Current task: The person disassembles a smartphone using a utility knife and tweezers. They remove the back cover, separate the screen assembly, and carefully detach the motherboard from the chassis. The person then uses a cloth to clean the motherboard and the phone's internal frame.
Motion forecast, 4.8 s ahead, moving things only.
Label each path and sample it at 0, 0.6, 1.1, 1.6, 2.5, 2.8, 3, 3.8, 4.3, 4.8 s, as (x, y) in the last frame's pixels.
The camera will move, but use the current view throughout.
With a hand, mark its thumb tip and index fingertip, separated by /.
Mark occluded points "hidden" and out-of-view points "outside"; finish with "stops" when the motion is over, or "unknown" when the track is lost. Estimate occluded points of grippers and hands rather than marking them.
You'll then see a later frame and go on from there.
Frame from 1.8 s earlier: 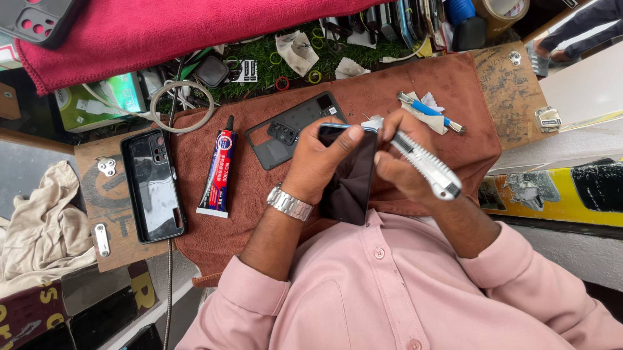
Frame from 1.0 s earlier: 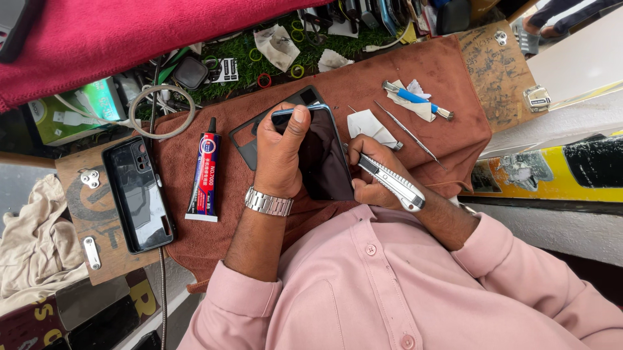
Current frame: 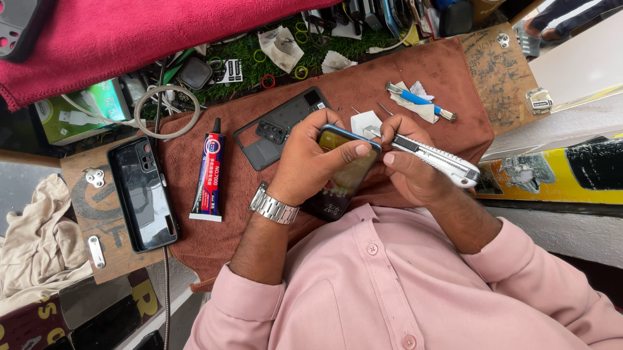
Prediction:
silver utility knife: (433, 159) (440, 154) (444, 161) (429, 168) (424, 157) (426, 152) (423, 154) (427, 153) (422, 150) (474, 134)
smartphone (screen and motherboard assembly): (343, 175) (351, 173) (357, 166) (361, 174) (367, 186) (370, 189) (369, 197) (371, 206) (369, 204) (368, 129)
left hand: (365, 149)/(342, 139) (384, 171)/(339, 122) (375, 182)/(336, 113) (365, 197)/(364, 109) (365, 217)/(383, 115) (367, 221)/(391, 126) (367, 223)/(393, 136) (372, 230)/(398, 141) (368, 232)/(395, 139) (350, 161)/(361, 82)
right hand: (389, 157)/(390, 139) (391, 156)/(397, 139) (390, 159)/(398, 144) (393, 181)/(389, 155) (382, 168)/(373, 141) (388, 166)/(375, 137) (383, 172)/(380, 154) (386, 177)/(384, 161) (379, 167)/(376, 158) (422, 123)/(435, 118)

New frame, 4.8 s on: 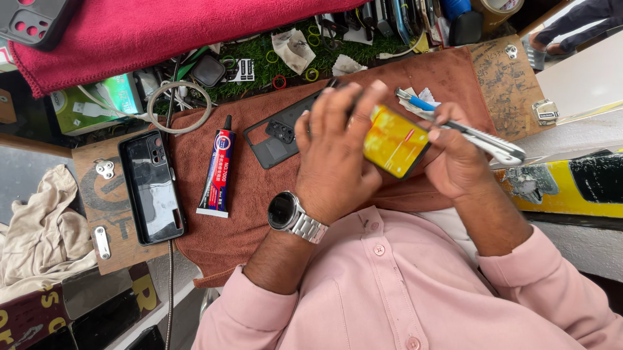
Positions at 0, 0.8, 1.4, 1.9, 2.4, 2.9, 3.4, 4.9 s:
silver utility knife: (484, 142) (430, 183) (423, 183) (425, 180) (442, 176) (442, 177) (449, 164) (469, 164)
smartphone (screen and motherboard assembly): (380, 134) (347, 120) (353, 121) (370, 130) (386, 148) (390, 151) (388, 154) (390, 162)
left hand: (360, 164)/(376, 87) (379, 136)/(335, 111) (389, 150)/(333, 101) (391, 157)/(345, 109) (404, 180)/(363, 116) (398, 184)/(368, 124) (396, 188)/(365, 123) (398, 189)/(401, 140)
right hand: (432, 129)/(445, 125) (399, 172)/(411, 148) (393, 175)/(406, 154) (394, 167)/(408, 148) (406, 160)/(426, 137) (409, 158)/(427, 140) (414, 152)/(436, 128) (429, 142)/(457, 115)

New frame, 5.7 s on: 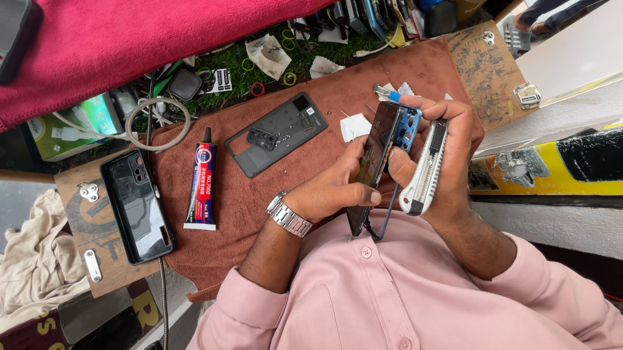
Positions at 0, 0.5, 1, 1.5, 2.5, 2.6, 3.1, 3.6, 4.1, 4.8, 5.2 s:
silver utility knife: (426, 165) (428, 166) (431, 172) (420, 173) (432, 153) (429, 152) (412, 157) (404, 161) (415, 153) (394, 149) (401, 138)
smartphone (screen and motherboard assembly): (374, 165) (373, 168) (369, 168) (370, 171) (357, 157) (354, 154) (336, 135) (320, 126) (283, 118) (297, 116) (301, 118)
blue phone inner frame: (400, 156) (399, 158) (394, 158) (396, 155) (387, 157) (384, 156) (364, 130) (346, 108) (352, 124) (347, 114) (352, 110)
left hand: (376, 199)/(386, 136) (376, 199)/(384, 137) (367, 199)/(390, 137) (370, 204)/(388, 139) (359, 181)/(367, 132) (356, 175)/(368, 132) (341, 155)/(345, 115) (328, 142)/(331, 109) (300, 132)/(297, 96) (311, 131)/(305, 103) (316, 136)/(297, 97)
right hand: (390, 154)/(426, 120) (389, 154)/(425, 120) (392, 158)/(425, 119) (383, 155)/(428, 120) (395, 140)/(420, 107) (392, 139)/(419, 99) (380, 146)/(387, 113) (380, 142)/(384, 122) (395, 137)/(397, 124) (371, 166)/(392, 108) (385, 150)/(398, 102)

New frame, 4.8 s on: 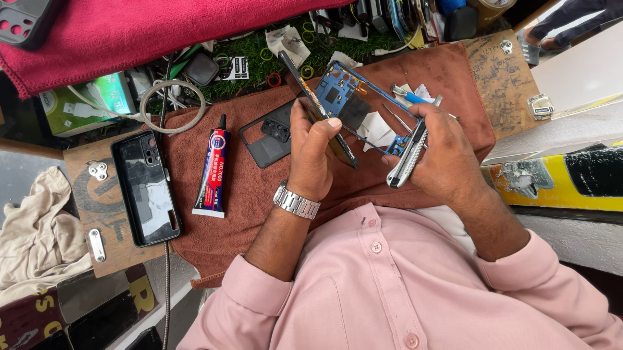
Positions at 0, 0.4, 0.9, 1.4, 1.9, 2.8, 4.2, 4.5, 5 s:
silver utility knife: (412, 149) (416, 138) (367, 117) (336, 121) (357, 101) (475, 105) (422, 104) (417, 105) (423, 112)
smartphone (screen and motherboard assembly): (317, 108) (317, 111) (405, 175) (397, 169) (389, 161) (343, 168) (327, 171) stops
blue phone inner frame: (367, 110) (371, 106) (313, 112) (289, 129) (291, 127) (291, 127) (290, 124) (282, 101) (243, 98)
left hand: (332, 124)/(325, 96) (336, 130)/(319, 90) (391, 203)/(438, 155) (384, 198)/(433, 151) (373, 187)/(425, 156) (332, 159)/(339, 142) (269, 168)/(253, 97) (269, 153)/(233, 78) (237, 154)/(189, 77)
right hand: (386, 164)/(413, 107) (401, 149)/(418, 101) (362, 129)/(356, 89) (337, 131)/(321, 96) (352, 128)/(351, 74) (478, 89)/(487, 80) (424, 116)/(424, 99) (418, 113)/(419, 97) (277, 141)/(282, 123)

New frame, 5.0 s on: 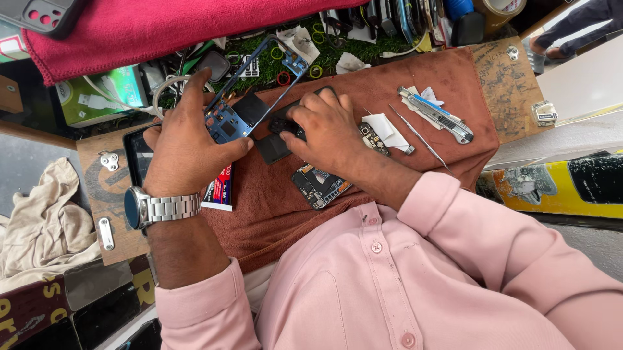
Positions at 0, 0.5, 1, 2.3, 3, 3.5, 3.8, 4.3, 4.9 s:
smartphone (screen and motherboard assembly): (331, 175) (331, 175) (331, 175) (331, 175) (331, 175) (331, 175) (362, 159) (369, 160) (367, 146)
blue phone inner frame: (255, 94) (262, 97) (291, 108) (304, 122) stops
metal tweezers: (419, 136) (419, 136) (419, 136) (415, 125) (413, 126) (414, 124) (413, 124) (416, 120) (424, 134)
small black camera lens cover: (283, 126) (300, 120) hidden (311, 115) stops
small white cleaning cloth: (386, 130) (386, 130) (386, 130) (386, 130) (386, 130) (386, 130) (391, 124) (393, 120) (404, 110)
left hand: (247, 149)/(202, 71) (254, 150)/(217, 79) (273, 158)/(250, 86) (281, 167)/(271, 105) (332, 173)/(318, 124) (348, 187)/(336, 134) (347, 188)/(337, 136) (365, 174)/(348, 137) (356, 130)/(352, 114)
right hand: (286, 139)/(291, 120) (298, 128)/(304, 120) (332, 115)/(335, 106) (422, 125)/(427, 108) (408, 134)/(406, 127) (400, 139)/(405, 127) (399, 135)/(408, 126) (404, 131)/(414, 127) (396, 138)/(401, 132)

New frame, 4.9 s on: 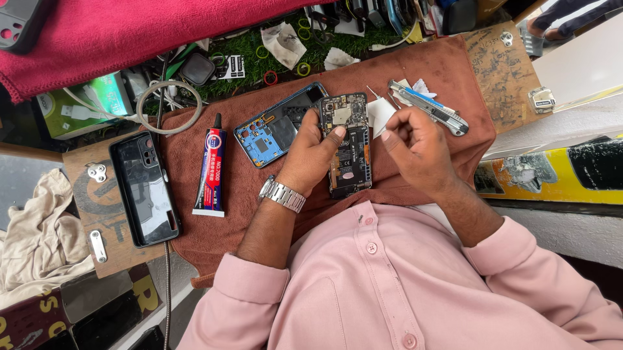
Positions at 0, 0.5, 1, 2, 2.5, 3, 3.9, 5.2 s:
metal tweezers: (406, 129) (387, 127) (389, 130) (392, 138) (396, 132) (397, 133) (391, 132) (377, 136)
left hand: (345, 127)/(340, 111) (352, 150)/(339, 105) stops
right hand: (385, 133)/(390, 128) (370, 129)/(373, 127) (372, 131)/(375, 124) (373, 136)/(378, 132) (379, 131)/(385, 122) (380, 131)/(385, 121) (372, 134)/(379, 125) (364, 136)/(368, 132)

